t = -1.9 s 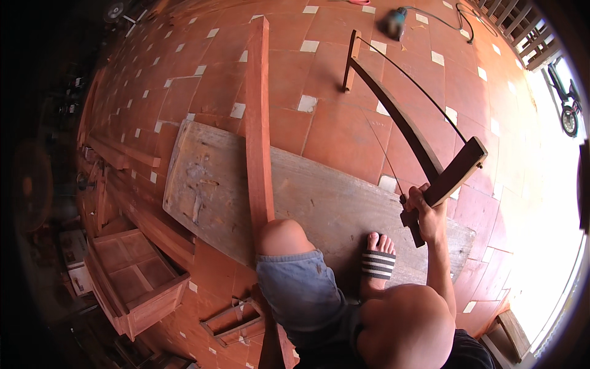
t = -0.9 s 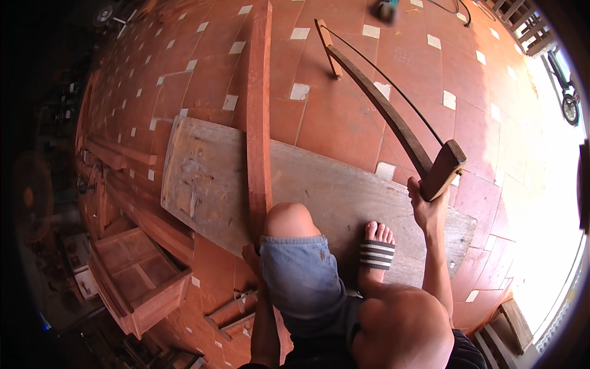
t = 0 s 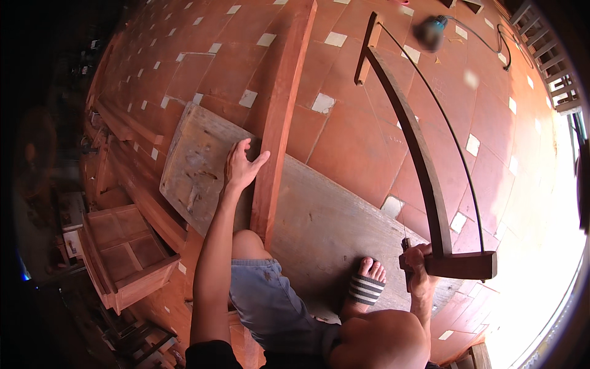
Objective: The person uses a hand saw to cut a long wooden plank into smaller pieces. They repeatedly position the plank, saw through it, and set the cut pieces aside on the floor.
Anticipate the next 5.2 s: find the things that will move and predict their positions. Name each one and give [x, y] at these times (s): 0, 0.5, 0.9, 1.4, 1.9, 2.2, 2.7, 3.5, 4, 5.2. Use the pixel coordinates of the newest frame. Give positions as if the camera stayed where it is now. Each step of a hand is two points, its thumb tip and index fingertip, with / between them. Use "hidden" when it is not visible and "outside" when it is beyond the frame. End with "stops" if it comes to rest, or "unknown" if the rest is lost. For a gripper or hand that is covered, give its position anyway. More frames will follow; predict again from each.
wooden frame saw: [417, 148] [336, 108] [324, 105] [326, 112] [330, 114] [325, 115] [321, 106] [309, 97] [323, 109] [349, 128]
long reddish wooden plank: [272, 152] [281, 120] [279, 117] [281, 118] stops
left hand: [266, 156]/[246, 142] [288, 132]/[275, 113] [287, 130]/[275, 114] [288, 130]/[274, 116] [287, 131]/[274, 116] [288, 130]/[275, 117] [287, 130]/[275, 118] [292, 133]/[272, 130] stops
right hand: [412, 250]/[414, 258] [352, 190]/[360, 202] [336, 179]/[345, 191] [334, 182]/[344, 193] [326, 176]/[335, 186] [322, 178]/[333, 186] [317, 165]/[326, 175] [304, 141]/[307, 152] [323, 163]/[325, 176] [358, 223]/[367, 235]

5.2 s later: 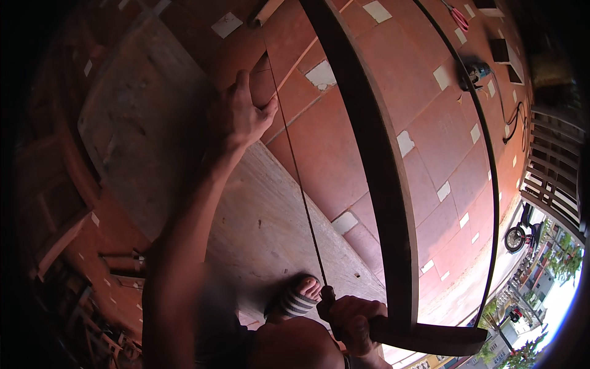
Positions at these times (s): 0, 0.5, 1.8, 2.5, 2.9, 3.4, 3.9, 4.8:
wooden frame saw: [380, 161] [368, 124] [367, 124] [373, 145] [373, 147] [364, 97] [376, 171] [364, 102]
long reddish wooden plank: [266, 78] [269, 74] [267, 77] [264, 77] [263, 75] [268, 74] [262, 75] [280, 78]
right hand: [356, 312]/[354, 314] [328, 206]/[325, 220] [331, 186]/[326, 208] [336, 214]/[332, 233] [336, 229]/[330, 244] [309, 110]/[309, 135] [340, 250]/[329, 264] [339, 181]/[336, 204]

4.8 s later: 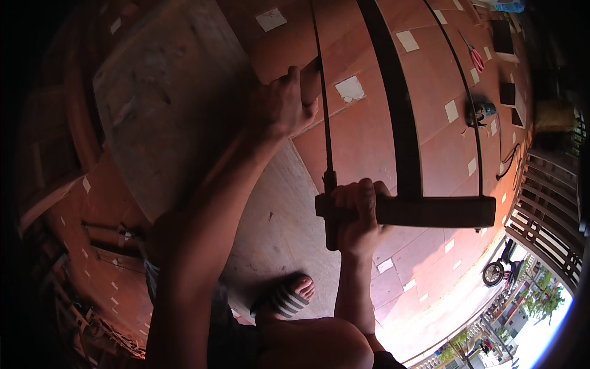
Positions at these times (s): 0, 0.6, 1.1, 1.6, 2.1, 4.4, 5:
wooden frame saw: [402, 120] [413, 159] [436, 133] [437, 221] [398, 213] [403, 219] [403, 219]
long reddish wooden plank: [311, 81] [313, 80] [311, 80] [281, 77] [243, 107] hidden [408, 168]
left hand: [311, 98]/[292, 80] [314, 98]/[294, 80] [313, 98]/[293, 79] [309, 91]/[288, 52] [138, 213]/[134, 202] [202, 129]/[128, 53] [127, 244]/[106, 238]
right hand: [370, 184]/[361, 205] [374, 282]/[366, 295] [403, 229]/[389, 242] [394, 290]/[399, 292] [342, 263]/[356, 263] unknown

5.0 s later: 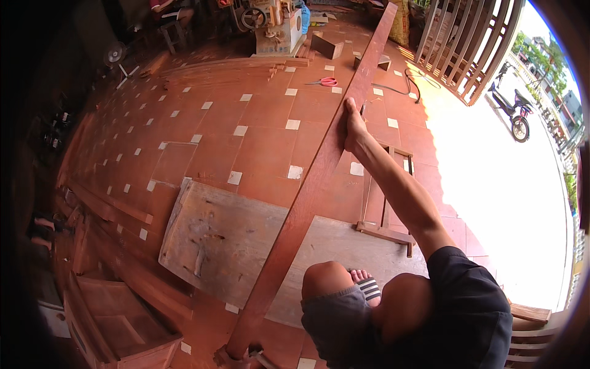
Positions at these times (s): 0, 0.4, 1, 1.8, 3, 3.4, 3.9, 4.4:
long reddish wooden plank: [324, 166] [304, 196] [291, 194] [284, 214] [291, 166] [295, 160] [297, 159] [303, 157]
left hand: [244, 345]/[224, 345] [267, 348]/[245, 347] [286, 317]/[264, 317] [260, 284]/[258, 288] [280, 271]/[263, 269] [285, 269]/[266, 271] [284, 278]/[265, 279] [293, 276]/[274, 278]
right hand: [346, 98]/[339, 114] [305, 148]/[305, 161] [305, 143]/[312, 151] [384, 248]/[389, 231] [322, 187]/[325, 179] [287, 166]/[302, 172] [284, 166]/[296, 172] [292, 164]/[301, 170]

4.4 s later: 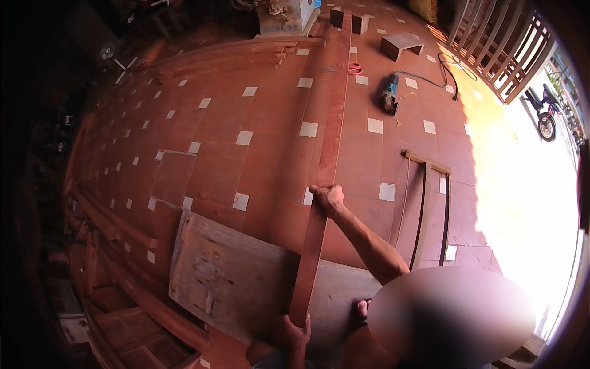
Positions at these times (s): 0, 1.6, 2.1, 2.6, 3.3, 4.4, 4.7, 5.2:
wooden frame saw: [425, 212] [425, 212] [425, 212] [425, 212] [421, 218] [452, 195] [435, 189] [365, 187]
long reddish wooden plank: [325, 180] [381, 196] [356, 199] [344, 182] [314, 207] [314, 191] [310, 206] [315, 191]
right hand: [312, 188]/[323, 193] [368, 207]/[371, 213] [345, 216]/[353, 216] [329, 193]/[339, 193] [428, 292]/[431, 276] [456, 266]/[458, 273] [439, 273]/[436, 280] [376, 247]/[376, 257]

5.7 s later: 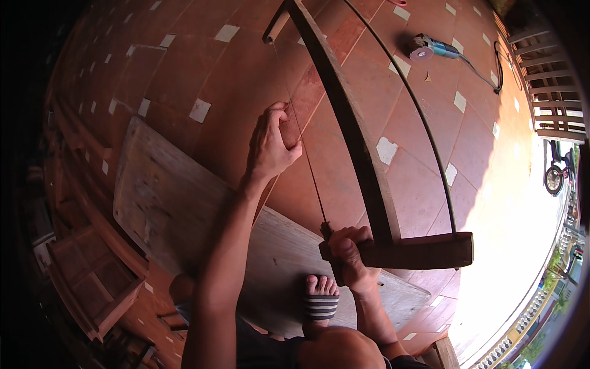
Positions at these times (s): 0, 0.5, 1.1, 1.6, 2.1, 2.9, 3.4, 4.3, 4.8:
wooden frame saw: [360, 143] [352, 149] [352, 141] [353, 149] [359, 148] [370, 171] [354, 131] [359, 136] [362, 134]
left hand: [296, 140]/[286, 116] [294, 140]/[283, 116] [294, 140]/[284, 117] [293, 140]/[284, 117] [294, 140]/[283, 118] [291, 144]/[271, 128] stops
right hand: [344, 241]/[344, 246] [339, 244]/[336, 250] [332, 232]/[331, 236] [340, 240]/[338, 246] [342, 235]/[337, 243] [353, 270]/[356, 276] [329, 183]/[328, 198] [334, 193]/[332, 206] [332, 178]/[332, 190]

